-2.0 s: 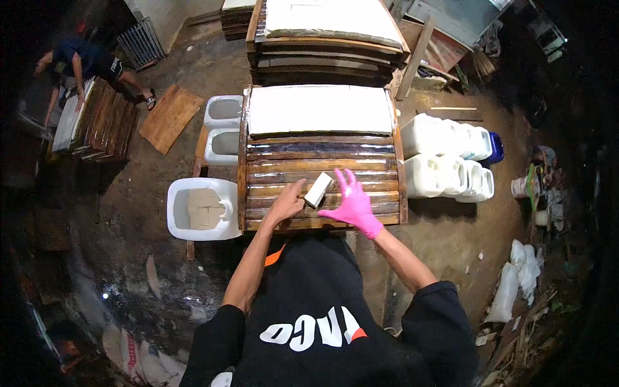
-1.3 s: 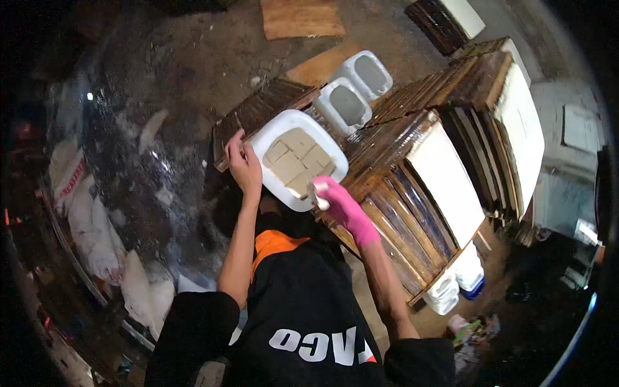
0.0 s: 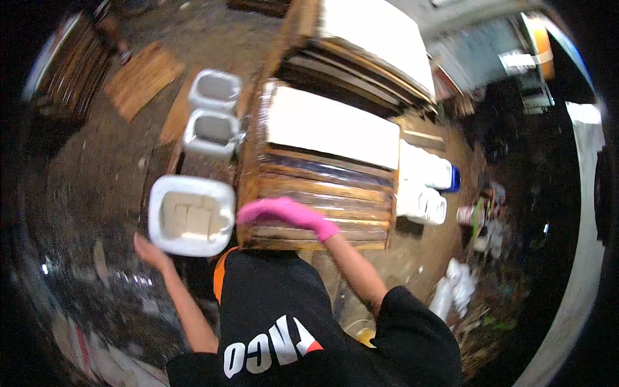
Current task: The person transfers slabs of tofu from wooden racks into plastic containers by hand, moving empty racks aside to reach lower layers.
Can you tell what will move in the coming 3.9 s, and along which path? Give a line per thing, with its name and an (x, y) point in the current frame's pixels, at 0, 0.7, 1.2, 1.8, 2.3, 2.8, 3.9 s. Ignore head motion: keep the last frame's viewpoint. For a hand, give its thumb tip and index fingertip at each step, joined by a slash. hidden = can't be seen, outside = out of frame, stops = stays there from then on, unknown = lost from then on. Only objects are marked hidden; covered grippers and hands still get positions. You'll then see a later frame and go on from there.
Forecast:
white tofu slab: (383, 158) (382, 148) (379, 198) (203, 225) hidden hidden hidden
white tofu slab: hidden hidden (351, 146) (351, 146) (351, 146) (351, 146) (345, 164)
left hand: (141, 240)/(137, 235) (165, 274)/(158, 267) (259, 226)/(240, 210) (198, 231)/(206, 243) (167, 234)/(180, 227) (160, 230)/(166, 219) (293, 197)/(279, 185)
right hand: (268, 194)/(257, 196) (395, 137)/(385, 131) (390, 178)/(388, 165) (197, 219)/(200, 217) (218, 212)/(226, 213) (242, 193)/(238, 193) (346, 169)/(355, 159)

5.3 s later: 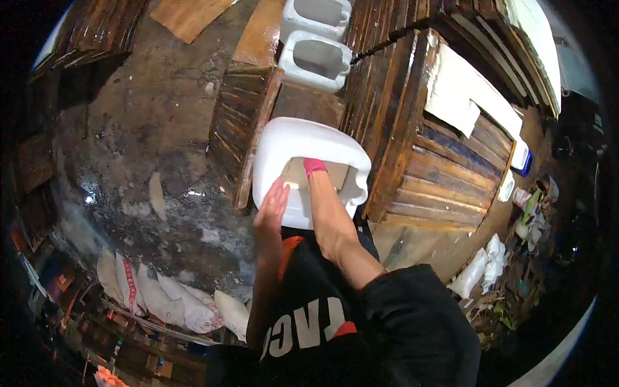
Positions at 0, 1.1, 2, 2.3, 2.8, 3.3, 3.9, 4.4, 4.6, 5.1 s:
white tofu slab: (461, 116) (461, 116) (475, 158) (358, 216) hidden hidden hidden hidden hidden hidden
small white tofu block: hidden hidden hidden (449, 112) (449, 112) (449, 112) (454, 105) (372, 203) (330, 175) hidden
left hand: (270, 195)/(278, 180) (293, 161)/(297, 152) (460, 168)/(477, 147) (286, 243)/(252, 226) (208, 233)/(205, 222) (238, 219)/(231, 206) (440, 129)/(445, 103) (249, 214)/(229, 189) (169, 225)/(163, 208) (191, 233)/(185, 218)
right hand: (305, 147)/(312, 143) (324, 166)/(320, 162) (468, 168)/(471, 146) (362, 219)/(354, 208) (328, 144)/(333, 136) (331, 166)/(326, 162) (459, 105)/(453, 96) (374, 214)/(368, 196) (328, 167)/(326, 165) (330, 154)/(328, 152)

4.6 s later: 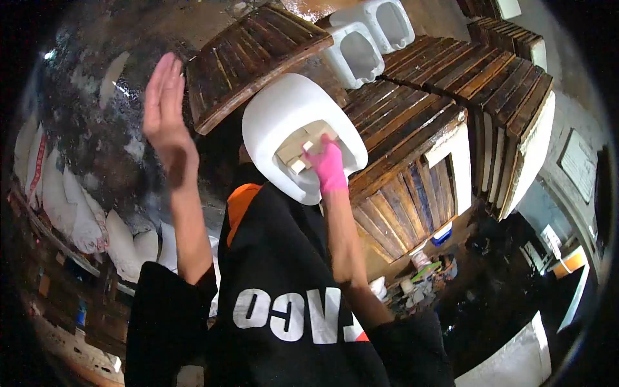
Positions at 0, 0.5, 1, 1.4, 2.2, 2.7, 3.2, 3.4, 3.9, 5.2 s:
white tofu slab: (463, 201) (463, 201) (463, 201) (467, 197) (449, 247) (283, 130) hidden hidden hidden hidden
white tofu slab: hidden hidden (463, 177) (463, 177) (463, 177) (463, 177) (463, 177) (463, 177) (462, 168) (301, 152)
left hand: (168, 80)/(169, 58) (185, 109)/(180, 90) (344, 182)/(340, 162) (352, 211)/(354, 193) (429, 242)/(424, 219) (301, 133)/(307, 125) (276, 132)/(286, 115) (285, 132)/(286, 113) (336, 193)/(328, 170) (296, 153)/(294, 147)
right hand: (322, 140)/(320, 136) (324, 129)/(320, 127) (469, 222)/(468, 219) (469, 196)/(468, 187) (443, 249)/(440, 234) (285, 94)/(280, 93) (269, 101)/(267, 104) (357, 151)/(341, 141) (466, 175)/(467, 169) (307, 141)/(306, 137)

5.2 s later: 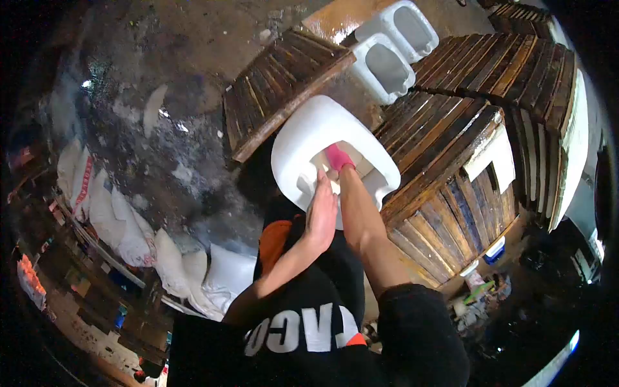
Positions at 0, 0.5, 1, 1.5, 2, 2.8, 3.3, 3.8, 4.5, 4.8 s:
white tofu slab: (504, 169) (504, 169) (488, 146) (497, 156) (354, 193) hidden hidden hidden hidden hidden
white tofu pieces: (485, 155) (485, 155) (485, 155) (485, 155) (485, 155) (485, 155) (485, 155) (483, 155) (482, 171) (485, 173)
left hand: (321, 181)/(323, 174) (310, 184)/(316, 166) (488, 168)/(495, 146) (505, 172)/(514, 158) (368, 209)/(368, 194) (340, 152)/(356, 157) (333, 151)/(350, 153) (476, 184)/(486, 160) (477, 184)/(503, 158) (481, 198)/(504, 170)
right hand: (341, 166)/(341, 162) (332, 165)/(332, 166) (509, 171)/(509, 171) (515, 171)/(509, 160) (411, 212)/(392, 193) (325, 144)/(327, 142) (455, 173)/(449, 168) (495, 145)/(501, 138) (492, 183)/(496, 178) (504, 179)/(492, 167)

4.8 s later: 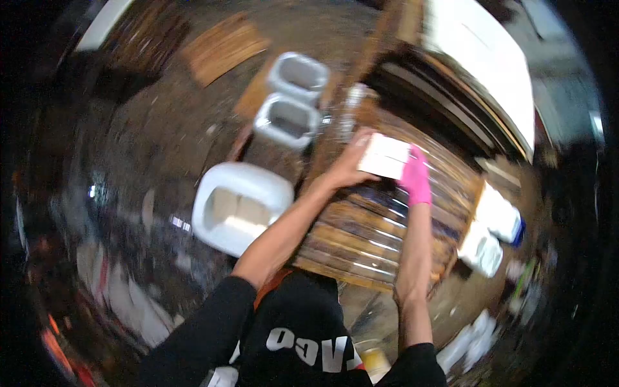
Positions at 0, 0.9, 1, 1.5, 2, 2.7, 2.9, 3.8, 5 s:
white tofu pieces: (385, 156) (250, 208) hidden hidden hidden hidden hidden hidden hidden
slatted wooden rack: (392, 198) (392, 198) (392, 198) (392, 198) (399, 204) (392, 231) (353, 236) (206, 178) hidden
left hand: (379, 181)/(382, 136) (241, 198)/(238, 200) (236, 194)/(236, 192) (204, 221)/(211, 213) (319, 258)/(324, 253) (311, 297)/(315, 281) (251, 292)/(261, 283) (204, 268)/(209, 265) (377, 275)/(392, 252)
right hand: (414, 148)/(394, 146) (249, 196)/(250, 191) (250, 194)/(252, 191) (240, 190)/(242, 193) (464, 255)/(467, 250) (467, 272)/(464, 263) (445, 289)/(444, 275) (197, 185)/(201, 187) (433, 269)/(436, 263)

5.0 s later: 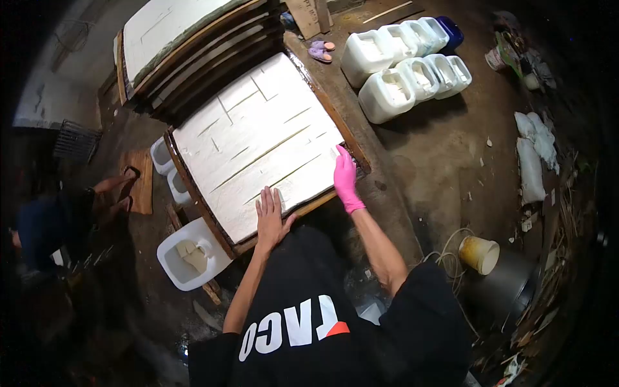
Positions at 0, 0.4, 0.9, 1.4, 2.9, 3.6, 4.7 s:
white tofu slab: (321, 174) (327, 173) (343, 181) (338, 170) (225, 263) hidden hidden
white tofu slab: hidden hidden hidden (295, 197) (295, 197) (293, 200) (212, 256)
left hand: (293, 213)/(275, 189) (294, 216)/(274, 192) (292, 228)/(274, 208) (337, 188)/(320, 167) (162, 298)/(167, 285) (276, 232)/(250, 208) (198, 263)/(206, 263)
right hand: (342, 154)/(344, 145) (336, 148)/(329, 151) (358, 161)/(347, 162) (346, 177)/(344, 164) (212, 262)/(222, 258) (319, 185)/(323, 171) (213, 254)/(215, 254)

